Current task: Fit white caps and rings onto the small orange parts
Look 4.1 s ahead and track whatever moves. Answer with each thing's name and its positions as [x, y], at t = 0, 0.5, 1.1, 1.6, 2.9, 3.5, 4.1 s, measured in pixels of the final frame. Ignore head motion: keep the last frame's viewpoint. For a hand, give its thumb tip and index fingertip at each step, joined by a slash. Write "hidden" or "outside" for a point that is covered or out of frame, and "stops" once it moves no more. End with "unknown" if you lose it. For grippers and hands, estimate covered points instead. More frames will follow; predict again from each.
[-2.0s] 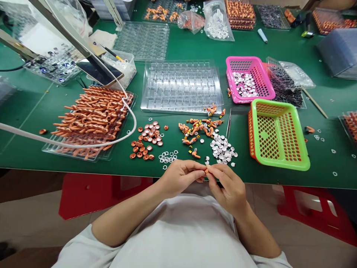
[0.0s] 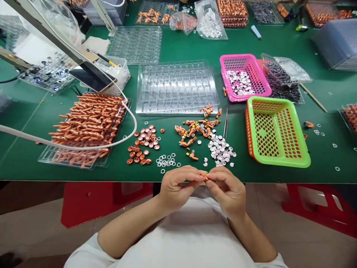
small orange plastic part: [205, 179] [205, 172] [206, 172] [206, 170] [208, 174] [209, 178] [206, 180]
left hand: [203, 180]/[208, 183] [201, 173]/[207, 171] [205, 172]/[205, 170] [206, 167]/[205, 167] [208, 173]/[205, 168] [209, 174]/[206, 173] [208, 175]/[207, 173]
right hand: [209, 182]/[207, 178] [210, 175]/[207, 173] [211, 176]/[208, 172] [209, 174]/[208, 167] [212, 173]/[211, 169] [212, 177]/[210, 173] [210, 179]/[210, 175]

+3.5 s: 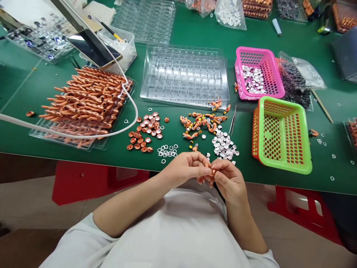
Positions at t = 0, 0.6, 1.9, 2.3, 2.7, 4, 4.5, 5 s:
left hand: [214, 170]/[210, 168] [213, 171]/[210, 169] [212, 171]/[210, 171] [211, 171]/[209, 169] [209, 169]/[211, 164] [208, 177]/[215, 173] [206, 178]/[213, 175] [204, 177]/[212, 174]

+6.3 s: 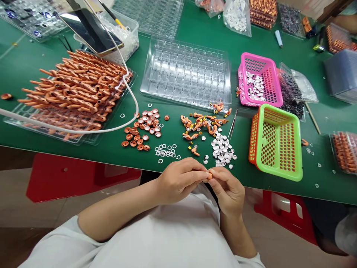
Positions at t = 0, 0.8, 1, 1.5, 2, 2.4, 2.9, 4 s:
left hand: [202, 179]/[212, 177] [199, 176]/[210, 176] [197, 176]/[210, 176] [198, 176]/[211, 176] [203, 171]/[212, 172] [204, 172]/[211, 171] [211, 170]/[210, 166] [207, 175]/[211, 173]
right hand: [210, 181]/[212, 175] [209, 180]/[207, 173] [208, 180]/[207, 174] [209, 179]/[208, 174] [211, 178]/[212, 171] [211, 177]/[211, 170] [210, 176]/[209, 166] [212, 178]/[213, 173]

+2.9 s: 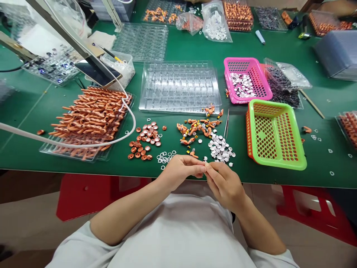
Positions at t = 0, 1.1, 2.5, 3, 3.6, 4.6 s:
right hand: [209, 175]/[203, 165] [210, 176]/[208, 171] [211, 175]/[210, 168] [211, 175]/[206, 167] [208, 172]/[207, 161] [206, 175]/[206, 162]

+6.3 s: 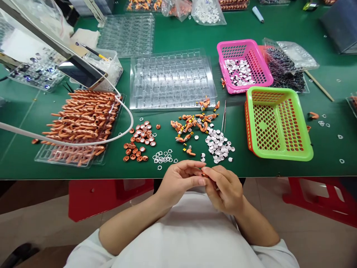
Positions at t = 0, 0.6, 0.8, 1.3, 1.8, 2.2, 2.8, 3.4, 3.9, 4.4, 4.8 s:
small orange plastic part: [204, 175] [202, 175] [202, 171] [201, 167] [203, 168] [203, 170] [203, 174] [205, 176] [205, 181] [205, 181] [203, 172]
left hand: [207, 181]/[203, 166] [205, 182]/[203, 166] [204, 177]/[199, 166] [200, 169]/[199, 165] [200, 168]/[200, 168] [202, 168]/[201, 169] [202, 174]/[203, 175] [208, 185]/[204, 164] [209, 189]/[208, 174] [210, 189]/[208, 178] [204, 175]/[200, 165]
right hand: [207, 181]/[202, 170] [205, 180]/[201, 171] [204, 176]/[200, 167] [205, 173]/[201, 159] [204, 173]/[202, 159] [204, 175]/[200, 162] [205, 179]/[199, 168] [207, 180]/[202, 170] [208, 185]/[201, 173] [208, 185]/[202, 172] [206, 177]/[202, 163]

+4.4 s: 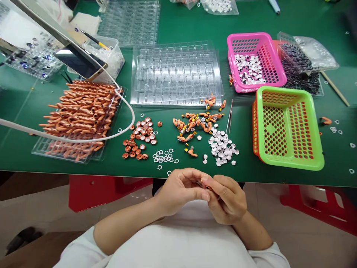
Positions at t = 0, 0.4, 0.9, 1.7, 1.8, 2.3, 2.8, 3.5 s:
small orange plastic part: [208, 188] [206, 176] [207, 174] [207, 174] [207, 175] [206, 181] [203, 178] [202, 171]
left hand: [213, 197]/[211, 183] [207, 180]/[203, 168] [207, 173]/[206, 172] [205, 172]/[204, 174] [206, 175]/[204, 174] [212, 189]/[199, 174] [209, 185]/[197, 171] [197, 177]/[199, 175]
right hand: [210, 191]/[205, 179] [208, 181]/[206, 167] [209, 179]/[206, 164] [208, 179]/[203, 168] [208, 180]/[203, 169] [209, 186]/[204, 173] [206, 184]/[201, 172] [206, 174]/[199, 162]

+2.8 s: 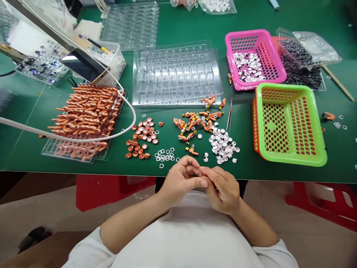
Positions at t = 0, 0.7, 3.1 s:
left hand: [210, 182]/[197, 168] [198, 174]/[200, 172] [47, 146]/[53, 142]
right hand: [207, 181]/[201, 169] [207, 172]/[200, 160] unknown

